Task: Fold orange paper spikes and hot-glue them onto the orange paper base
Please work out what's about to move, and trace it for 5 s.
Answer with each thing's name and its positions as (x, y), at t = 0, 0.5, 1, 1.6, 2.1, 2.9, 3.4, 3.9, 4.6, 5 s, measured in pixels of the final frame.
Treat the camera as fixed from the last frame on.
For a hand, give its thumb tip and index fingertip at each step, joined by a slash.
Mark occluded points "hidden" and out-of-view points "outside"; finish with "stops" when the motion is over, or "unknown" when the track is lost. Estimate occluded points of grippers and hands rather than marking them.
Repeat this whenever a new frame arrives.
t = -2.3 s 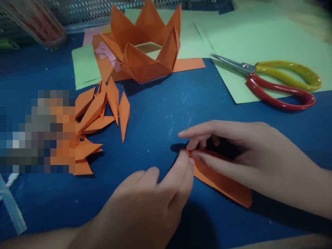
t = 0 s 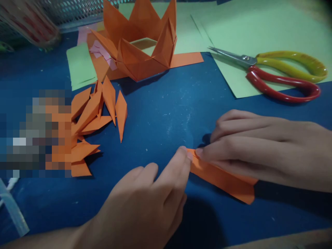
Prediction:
orange paper piece: (223, 176) (224, 178) (222, 173) (224, 166) (224, 166) (224, 166) (225, 166) (225, 166) (221, 155) (208, 138)
left hand: (176, 190)/(189, 164) (175, 191)/(188, 165) (175, 190)/(188, 159) (178, 186)/(183, 155) (179, 186)/(183, 159) (180, 189)/(180, 156) (177, 186)/(179, 153) (178, 187)/(182, 151) (180, 189)/(178, 155) (176, 186)/(187, 163)

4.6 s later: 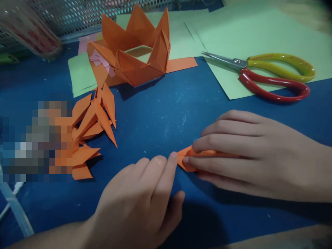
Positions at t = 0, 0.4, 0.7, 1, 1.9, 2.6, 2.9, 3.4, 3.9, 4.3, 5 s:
orange paper piece: (214, 155) (202, 139) (199, 138) (198, 138) (196, 136) (197, 137) (197, 137) (197, 136) (198, 136) (199, 137) (199, 162)
left hand: (177, 189)/(175, 156) (173, 186)/(184, 163) (172, 188)/(187, 175) (172, 188)/(184, 182) (178, 188)/(193, 166) (176, 191)/(187, 170) (180, 197)/(187, 177) (181, 204)/(186, 184) (180, 202)/(192, 179) (175, 201)/(201, 175) outside/(230, 233)
right hand: (203, 167)/(192, 162) (207, 161)/(194, 162) (203, 158)/(198, 165) (199, 165)/(190, 166) (197, 154)/(197, 160) (193, 153)/(204, 158) (194, 153)/(206, 160) (202, 149)/(210, 153) (198, 147)/(204, 150) (213, 137)/(211, 136) (201, 152)/(193, 139)

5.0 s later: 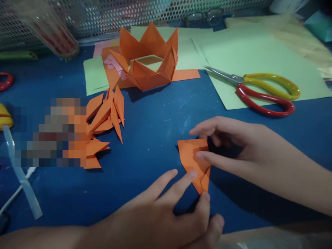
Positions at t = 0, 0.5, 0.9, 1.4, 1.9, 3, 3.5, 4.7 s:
orange paper piece: (196, 160) (192, 160) (190, 160) (189, 161) (187, 167) (187, 172) stops
left hand: (196, 242)/(219, 223) (193, 239)/(215, 220) (195, 237)/(201, 201) (194, 233)/(199, 197) (194, 235)/(202, 201) (192, 233)/(203, 198) (191, 237)/(201, 197) (190, 242)/(204, 196)
right hand: (199, 151)/(193, 140) (194, 169)/(185, 140) (200, 180)/(202, 174) (194, 175)/(202, 173) (194, 156)/(193, 151) (185, 153)/(183, 138) (189, 162)/(175, 160) (190, 162)/(187, 162)

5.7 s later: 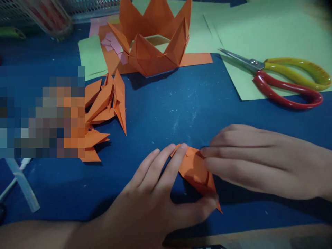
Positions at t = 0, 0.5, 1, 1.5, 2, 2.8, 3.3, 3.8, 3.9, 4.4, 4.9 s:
orange paper piece: (196, 169) (191, 173) (206, 145) (204, 146) (200, 139) (199, 138) (199, 136) (199, 136) (200, 136) (201, 136) (205, 142)
left hand: (200, 243)/(219, 195) (179, 184)/(187, 155) (180, 186)/(193, 160) (179, 180)/(190, 151) (181, 184)/(194, 162) (183, 188)/(193, 166) (181, 183)/(197, 161) (184, 188)/(200, 163) (183, 186)/(199, 163) (179, 181)/(197, 162) (179, 181)/(192, 164)
right hand: (220, 165)/(209, 173) (212, 225)/(203, 177) (222, 151)/(217, 149) (209, 161)/(206, 163) (218, 151)/(213, 158) (208, 157)/(203, 161) (207, 152)/(211, 157) (205, 149)/(205, 151) (206, 149)/(206, 151) (216, 157)/(202, 156) (209, 158)/(201, 158)

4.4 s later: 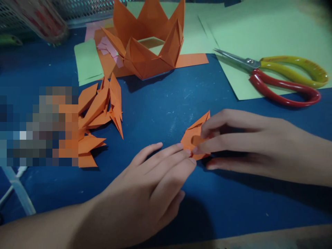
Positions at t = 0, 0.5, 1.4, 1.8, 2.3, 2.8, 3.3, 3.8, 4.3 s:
orange paper piece: (197, 138) (202, 144) (200, 141) (201, 141) (201, 142) (202, 143) (204, 143) stops
left hand: (177, 185)/(194, 165) (177, 185)/(190, 167) (179, 186)/(194, 163) (174, 186)/(192, 156) (183, 194)/(196, 166) (179, 194)/(198, 168) (179, 192)/(197, 171) (178, 195)/(200, 171) (179, 204)/(201, 175)
right hand: (213, 159)/(199, 159) (206, 161)/(199, 161) (209, 159)/(198, 160) (235, 168)/(207, 174) (233, 168)/(210, 173) (236, 170)/(215, 176) (212, 163)/(206, 166) (206, 162)/(203, 162) (206, 156)/(204, 148)

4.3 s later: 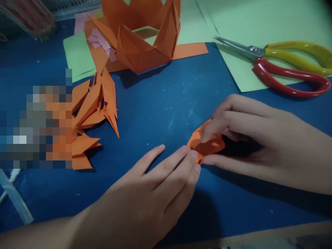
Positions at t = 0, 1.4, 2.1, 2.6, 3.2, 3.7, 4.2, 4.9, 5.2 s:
orange paper piece: (205, 140) (204, 139) (206, 140) (207, 139) (207, 139) (206, 140) (210, 142) (216, 153) (215, 156)
left hand: (180, 204)/(202, 173) (178, 200)/(202, 174) (177, 199)/(202, 173) (179, 198)/(202, 171) (174, 198)/(206, 179) (181, 202)/(208, 179) (180, 197)/(206, 178) (177, 189)/(199, 167) (178, 191)/(204, 174)
right hand: (207, 154)/(204, 145) (205, 149)/(212, 150) (219, 138)/(221, 144) (230, 135)/(221, 128) (228, 143)/(219, 142) (236, 150)/(218, 140) (234, 125)/(209, 109) (228, 163)/(224, 157) (229, 162)/(228, 165)

